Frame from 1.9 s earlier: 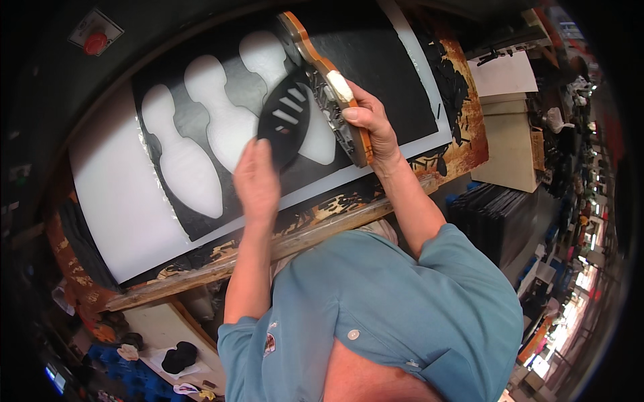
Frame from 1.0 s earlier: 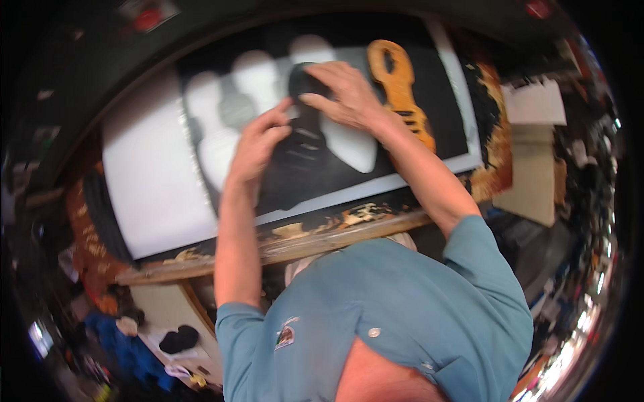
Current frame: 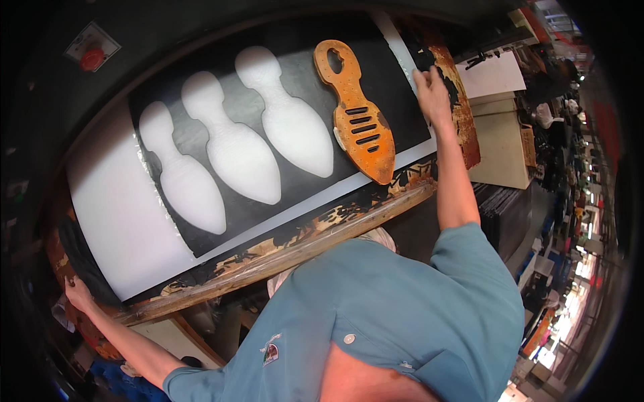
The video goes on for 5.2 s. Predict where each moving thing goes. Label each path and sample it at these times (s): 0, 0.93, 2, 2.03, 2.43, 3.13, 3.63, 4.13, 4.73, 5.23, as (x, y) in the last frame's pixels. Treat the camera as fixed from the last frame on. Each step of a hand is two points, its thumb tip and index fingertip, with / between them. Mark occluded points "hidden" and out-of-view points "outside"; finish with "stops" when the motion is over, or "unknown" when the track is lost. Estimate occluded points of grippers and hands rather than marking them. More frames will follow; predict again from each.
orange sole-shaped cutting die: (357, 111) (331, 82) (351, 112) (351, 112) (351, 112) (351, 112) (351, 112) (333, 93) (368, 103) (389, 112)
wooden sliding press table with white board: (292, 231) (292, 231) (283, 165) (283, 163) (268, 145) (261, 140) (293, 187) (303, 231) stops
left hand: (73, 269)/(65, 265) (206, 174)/(202, 154) (270, 213)/(268, 215) (269, 211)/(267, 214) (253, 191)/(249, 194) (241, 189)/(235, 194) (265, 215)/(265, 217) (299, 122)/(295, 100) (389, 162)/(362, 115) (299, 155)/(307, 156)
right hand: (410, 70)/(426, 64) (336, 136)/(349, 89) (419, 87)/(417, 86) (419, 91)/(417, 90) (386, 146)/(388, 148) (379, 144)/(380, 146) (353, 134)/(366, 113) (330, 141)/(335, 95) (378, 128)/(363, 94) (403, 129)/(380, 99)

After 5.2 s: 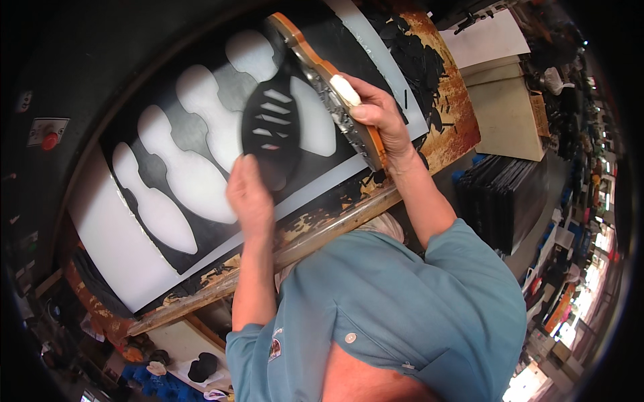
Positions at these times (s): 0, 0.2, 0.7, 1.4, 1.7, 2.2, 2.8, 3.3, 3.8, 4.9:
orange sole-shaped cutting die: (337, 92) (353, 94) (358, 87) (358, 87) (358, 87) (350, 76) (327, 52) (330, 56) (346, 77) hidden
wooden sliding press table with white board: (307, 219) (307, 219) (307, 219) (307, 219) (307, 219) (307, 219) (307, 219) (307, 219) (289, 185) (287, 165)
black slotted rubber sole: (274, 116) (237, 141) (250, 135) (208, 173) (106, 264) hidden hidden hidden hidden hidden
small black oval rubber scrap: hidden (244, 78) (252, 74) (360, 39) hidden hidden hidden hidden hidden hidden
left hand: (247, 158)/(261, 156) (216, 193)/(220, 178) (241, 125)/(230, 109) (198, 181)/(187, 156) (98, 260)/(88, 250) (121, 213)/(109, 205) (198, 169)/(186, 148) (201, 188)/(197, 172) (290, 222)/(289, 226) (279, 210)/(272, 215)
right hand: (353, 110)/(330, 78) (367, 129)/(357, 82) (278, 91)/(281, 57) (364, 30)/(354, 27) (420, 39)/(423, 30) (353, 136)/(363, 83) (332, 99)/(333, 51) (345, 111)/(357, 68) (351, 96)/(365, 67) (362, 157)/(366, 158)

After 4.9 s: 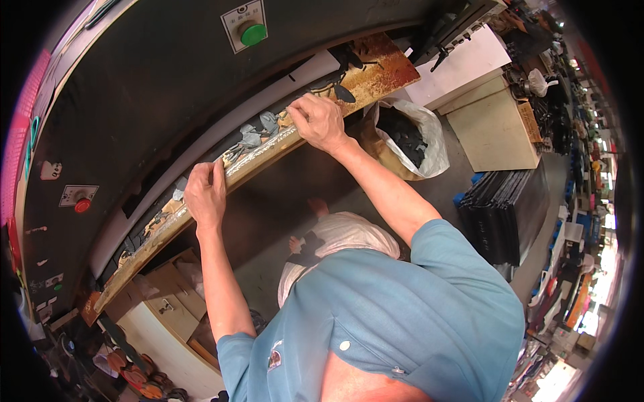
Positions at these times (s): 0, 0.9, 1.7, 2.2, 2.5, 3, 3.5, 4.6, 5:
orange sole-shaped cutting die: hidden (268, 44) (293, 25) (310, 37) (324, 30) (322, 35) (302, 33) (323, 33) (327, 37)
wooden sliding press table with white board: (247, 151) (225, 156) (232, 102) stops
black slotted rubber sole: hidden hidden (284, 30) (297, 32) (229, 53) (225, 85) (230, 112) (74, 244) (72, 247)
left hand: (219, 162)/(214, 170) (237, 176)/(230, 178) (257, 68)/(243, 55) (309, 74)/(305, 56) (197, 93)/(213, 91) (202, 128)/(212, 120) (211, 166)/(216, 140) (78, 258)/(76, 260) (89, 194)/(86, 193)
right hand: (291, 109)/(296, 111) (270, 75)/(287, 36) (298, 28)/(290, 21) (315, 38)/(305, 35) (348, 20)/(327, 20) (360, 21)/(320, 22) (288, 59)/(297, 31) (327, 57)/(342, 33) (332, 70)/(338, 38)

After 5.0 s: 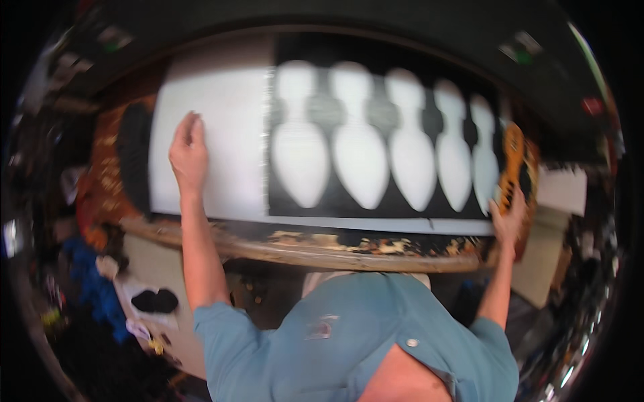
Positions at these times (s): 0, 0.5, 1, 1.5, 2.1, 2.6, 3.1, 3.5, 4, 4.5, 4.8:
orange sole-shaped cutting die: (510, 173) (506, 171) (519, 173) (497, 164) (472, 166) (428, 146) (322, 114) (325, 126) stops
black rubber sheet: (387, 131) (406, 129) (405, 135) (404, 156) (409, 169) (380, 148) (407, 158) (412, 161) (412, 158) (403, 167) (395, 163)
left hand: (204, 127)/(196, 117) (434, 218)/(441, 201) (441, 227)/(432, 220) (439, 309)/(423, 310) (385, 261)/(392, 249) (283, 166)/(280, 145) (288, 176)/(288, 155) (274, 168)/(272, 148) (265, 156)/(263, 141) (272, 161)/(275, 146) (278, 164)/(285, 148)
right hand: (492, 202)/(515, 184) (485, 198)/(511, 182) (499, 201)/(516, 182) (480, 203)/(499, 171) (459, 212)/(478, 176) (417, 209)/(436, 162) (315, 168)/(330, 127) (493, 173)/(507, 175) (496, 176)/(503, 188) (503, 186)/(518, 186) (335, 188)/(357, 138)

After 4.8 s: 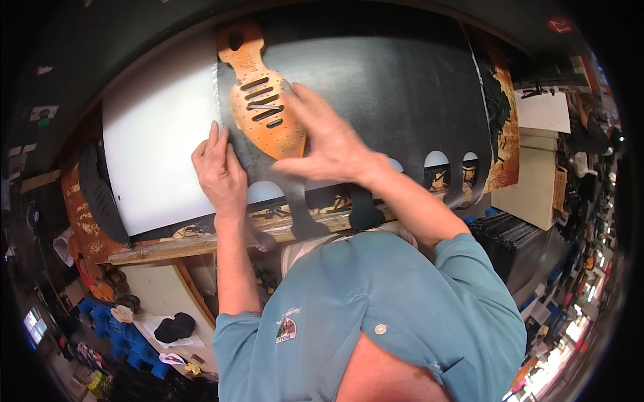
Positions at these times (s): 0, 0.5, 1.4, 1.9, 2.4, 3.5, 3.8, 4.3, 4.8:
orange sole-shaped cutting die: (257, 92) (248, 88) (245, 134) hidden hidden (272, 73) (272, 81) (289, 75) (332, 73)
wooden sliding press table with white board: (322, 209) (322, 209) (318, 193) (317, 190) (315, 186) (325, 203) stops
black slotted rubber sole: hidden hidden hidden hidden hidden hidden hidden (260, 97) (232, 120)
left hand: (227, 148)/(227, 130) (232, 150)/(234, 130) (300, 196)/(298, 198) (292, 196)/(282, 196) (298, 191)/(291, 191) (252, 155)/(243, 134) (305, 142)/(265, 111) (238, 138)/(249, 137) (206, 164)/(214, 159)
right hand: (287, 153)/(294, 94) (252, 148)/(249, 108) (489, 63)/(483, 68) (410, 159)/(413, 164) (418, 154)/(420, 157) (287, 110)/(287, 62) (289, 119)/(285, 71) (309, 101)/(289, 63) (337, 138)/(333, 82)

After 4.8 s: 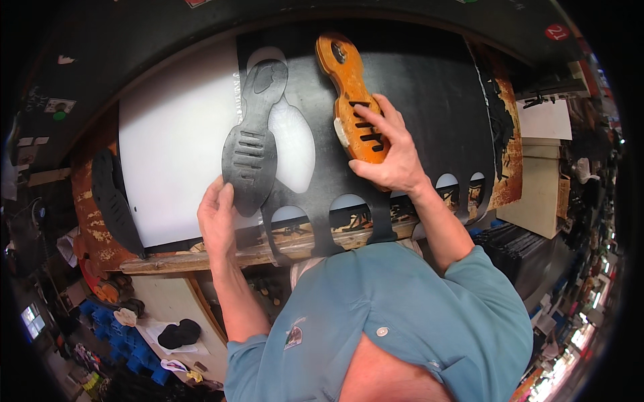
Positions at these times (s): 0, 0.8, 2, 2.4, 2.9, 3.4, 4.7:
orange sole-shaped cutting die: (354, 100) (358, 107) (353, 106) (340, 103) (332, 114) (329, 129) (329, 129)
wooden sliding press table with white board: (342, 223) (342, 223) (342, 223) (342, 223) (359, 226) (381, 214) (357, 234)
black slotted rubber sole: (254, 139) (296, 178) (111, 203) stops
left hand: (227, 182)/(234, 177) (267, 187)/(289, 151) (287, 142)/(277, 117) (282, 143)/(274, 125) (335, 221)/(334, 225) (322, 209)/(317, 211) (345, 223)/(344, 216)
right hand: (356, 163)/(354, 109) (284, 116)/(283, 112) (348, 160)/(357, 109) (336, 160)/(349, 109) (331, 163)/(346, 118) (495, 140)/(494, 141) (420, 174)/(423, 164)

